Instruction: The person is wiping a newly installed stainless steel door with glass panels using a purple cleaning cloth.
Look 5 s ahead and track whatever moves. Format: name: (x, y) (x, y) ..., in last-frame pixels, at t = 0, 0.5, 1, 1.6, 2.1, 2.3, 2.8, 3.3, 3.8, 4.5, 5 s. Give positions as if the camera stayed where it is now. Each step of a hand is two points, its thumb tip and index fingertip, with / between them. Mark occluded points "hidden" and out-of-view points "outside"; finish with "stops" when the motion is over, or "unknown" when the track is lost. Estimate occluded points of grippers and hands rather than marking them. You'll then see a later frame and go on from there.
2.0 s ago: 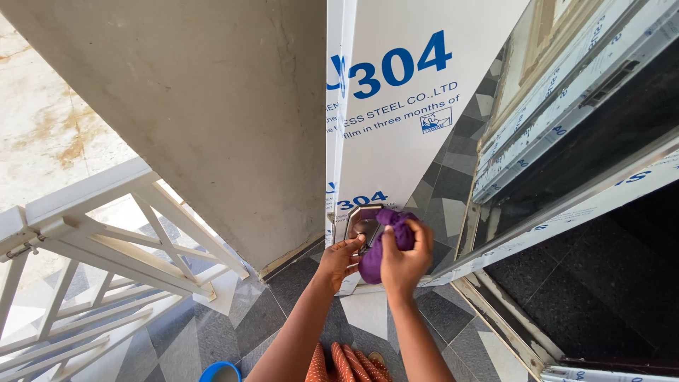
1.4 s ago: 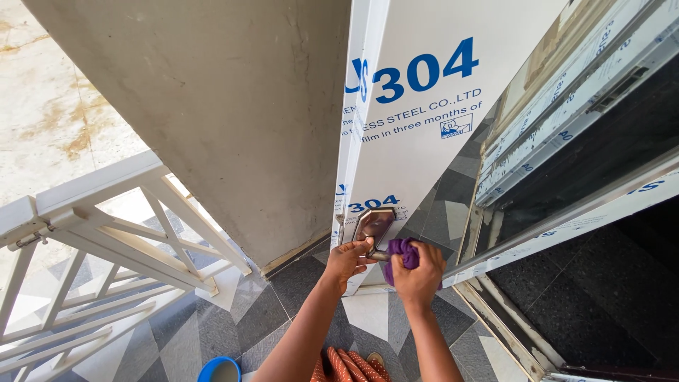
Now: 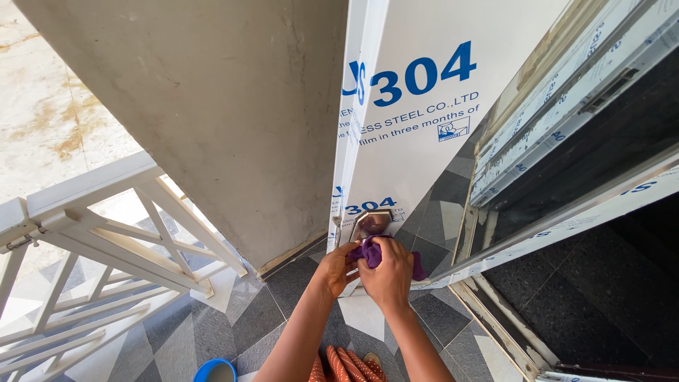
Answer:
purple cleaning cloth: (380, 255) (388, 276) (387, 254) (410, 271) (376, 241) (370, 242) (390, 221) (376, 233) (376, 236) (368, 236) (384, 241)
right hand: (361, 258)/(370, 241) (355, 247)/(370, 247) (366, 252)/(377, 251) (404, 261)/(411, 251) (354, 238)/(364, 231) (353, 246)/(364, 231) (382, 212)/(398, 207) (365, 230)/(374, 220) (366, 233)/(378, 225) (357, 239)/(365, 228) (390, 226)/(400, 218)

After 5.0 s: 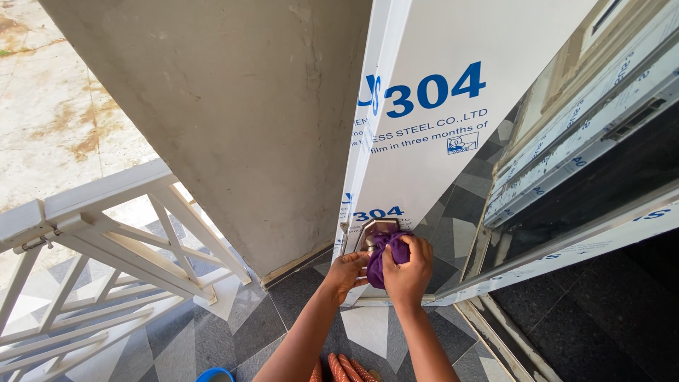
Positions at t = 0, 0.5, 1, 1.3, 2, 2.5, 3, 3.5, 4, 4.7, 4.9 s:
purple cleaning cloth: (386, 256) (386, 258) (396, 273) (389, 267) (372, 274) (383, 282) (375, 274) (412, 279) (374, 242) (391, 248) (386, 233)
stainless steel door with glass panel: (499, 178) (494, 177) (498, 184) (485, 182) (477, 181) (475, 179) (478, 184) (479, 183) (485, 181) (495, 188) (505, 188)
right hand: (393, 241)/(404, 234) (374, 259)/(383, 243) (366, 271)/(380, 255) (377, 273)/(390, 257) (359, 254)/(372, 249) (358, 264)/(361, 259) (352, 288)/(363, 262) (400, 278)/(411, 267) (353, 239)/(377, 228) (384, 239)/(404, 230) (373, 225)/(386, 217)

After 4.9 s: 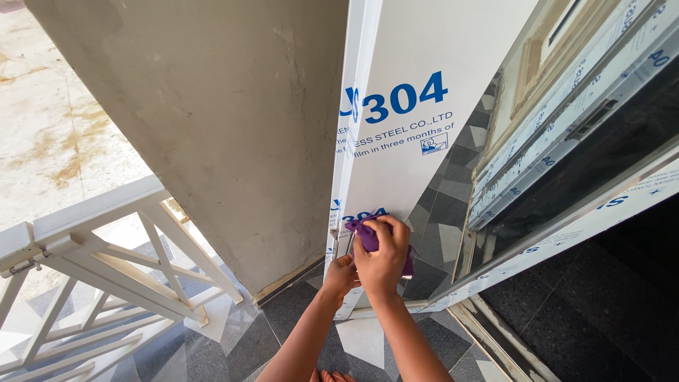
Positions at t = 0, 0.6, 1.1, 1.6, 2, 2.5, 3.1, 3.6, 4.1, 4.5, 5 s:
purple cleaning cloth: (373, 238) (388, 274) (345, 279) (358, 300) (342, 282) (354, 286) (390, 300) (357, 273) (352, 273) (360, 279) (391, 249)
stainless steel door with glass panel: (476, 180) (464, 186) (447, 185) (442, 189) (440, 186) (457, 182) (465, 185) (467, 184) (463, 187) (455, 187) (462, 185)
left hand: (361, 258)/(367, 261) (351, 260)/(355, 267) (320, 268)/(332, 267) (337, 271)/(339, 281) (337, 266)/(338, 288) (352, 257)/(352, 275) (356, 252)/(359, 266) (346, 262)/(357, 262) (350, 257)/(360, 267) (348, 261)/(349, 277) (349, 257)/(357, 267)
right hand: (359, 232)/(371, 223) (380, 261)/(385, 250) (334, 277)/(349, 256) (338, 290)/(343, 283) (334, 286)/(343, 276) (337, 299)/(352, 271) (386, 278)/(389, 266) (373, 241)/(381, 244) (334, 301)/(363, 262) (349, 295)/(367, 268) (376, 248)/(414, 238)

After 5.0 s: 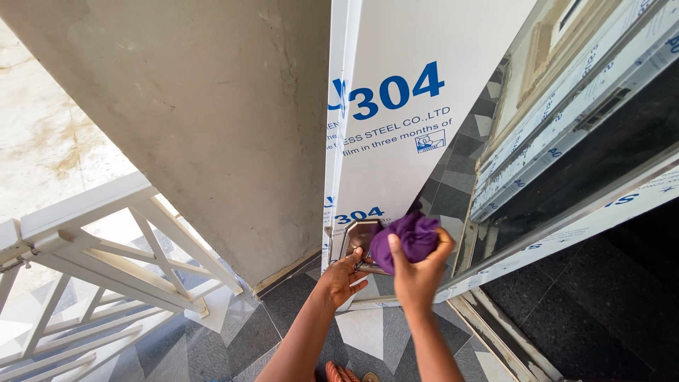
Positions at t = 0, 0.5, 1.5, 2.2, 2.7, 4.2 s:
purple cleaning cloth: (404, 241) (387, 252) (381, 262) (410, 178) (380, 225) outside
stainless steel door with glass panel: (474, 179) (487, 191) (468, 181) (508, 182) (501, 173) (651, 277)
left hand: (358, 249)/(365, 258) (363, 256)/(375, 258) (320, 227)/(317, 244) (358, 184)/(368, 182) (354, 187)/(364, 178) (476, 380)/(480, 368)
right hand: (390, 239)/(428, 230) (373, 257)/(390, 241) (373, 266)/(388, 247) (394, 163)/(430, 145) (355, 225)/(386, 210) outside

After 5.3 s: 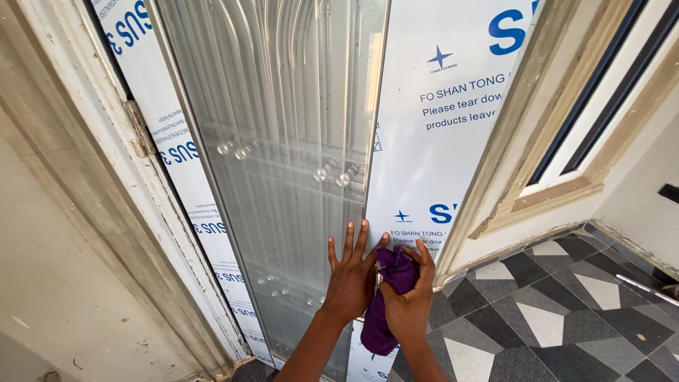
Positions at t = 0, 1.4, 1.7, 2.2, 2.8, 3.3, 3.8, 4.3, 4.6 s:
purple cleaning cloth: (389, 293) (403, 215) (401, 208) (396, 229) (401, 237) (400, 242) (395, 249) (402, 246) (404, 222)
stainless steel door with glass panel: (292, 191) (302, 136) (302, 148) (295, 163) (295, 162) (288, 169) (291, 168) (292, 167) (304, 151)
left hand: (374, 266)/(388, 235) (383, 230)/(393, 218) (393, 248)/(385, 230) (386, 254)/(385, 241) (389, 255)/(387, 251) (388, 262)/(386, 261) (387, 267)/(385, 263) (386, 262)/(377, 257) (371, 223)/(365, 224)
right hand: (383, 282)/(418, 241) (405, 218)/(409, 181) (403, 213)/(399, 185) (397, 234)/(398, 209) (404, 241)/(408, 217) (402, 246)/(406, 221) (396, 255)/(397, 229) (405, 244)/(410, 217) (414, 221)/(431, 203)

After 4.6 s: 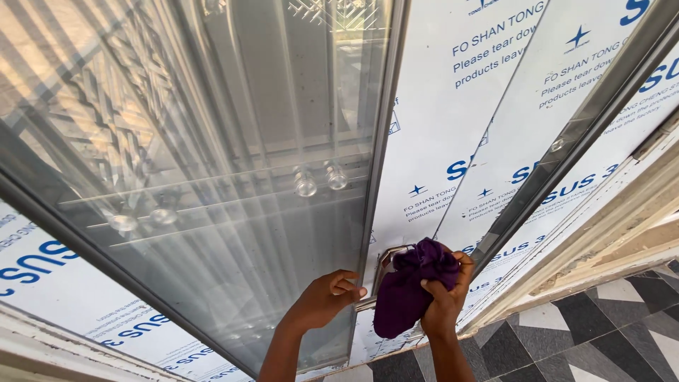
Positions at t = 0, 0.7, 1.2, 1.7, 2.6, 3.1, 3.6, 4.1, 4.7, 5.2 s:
purple cleaning cloth: (412, 284) (315, 307) (301, 341) (243, 300) (187, 205) (255, 237) (131, 108) (207, 270) (227, 212) (118, 138)
left hand: (363, 291)/(356, 278) (289, 286)/(295, 275) (274, 295)/(249, 278) (227, 294)/(231, 268) (189, 188)/(168, 167) (270, 244)/(254, 212) (155, 112)/(113, 42) (219, 280)/(215, 255) (243, 223)/(237, 194) (131, 133)/(87, 89)
right hand: (427, 283)/(451, 253) (348, 291)/(353, 257) (338, 313)/(328, 301) (267, 307)/(289, 252) (218, 262)/(206, 221) (303, 243)/(296, 219) (291, 245)/(274, 234) (240, 225)/(227, 216) (294, 209)/(286, 200) (315, 190)/(331, 170)

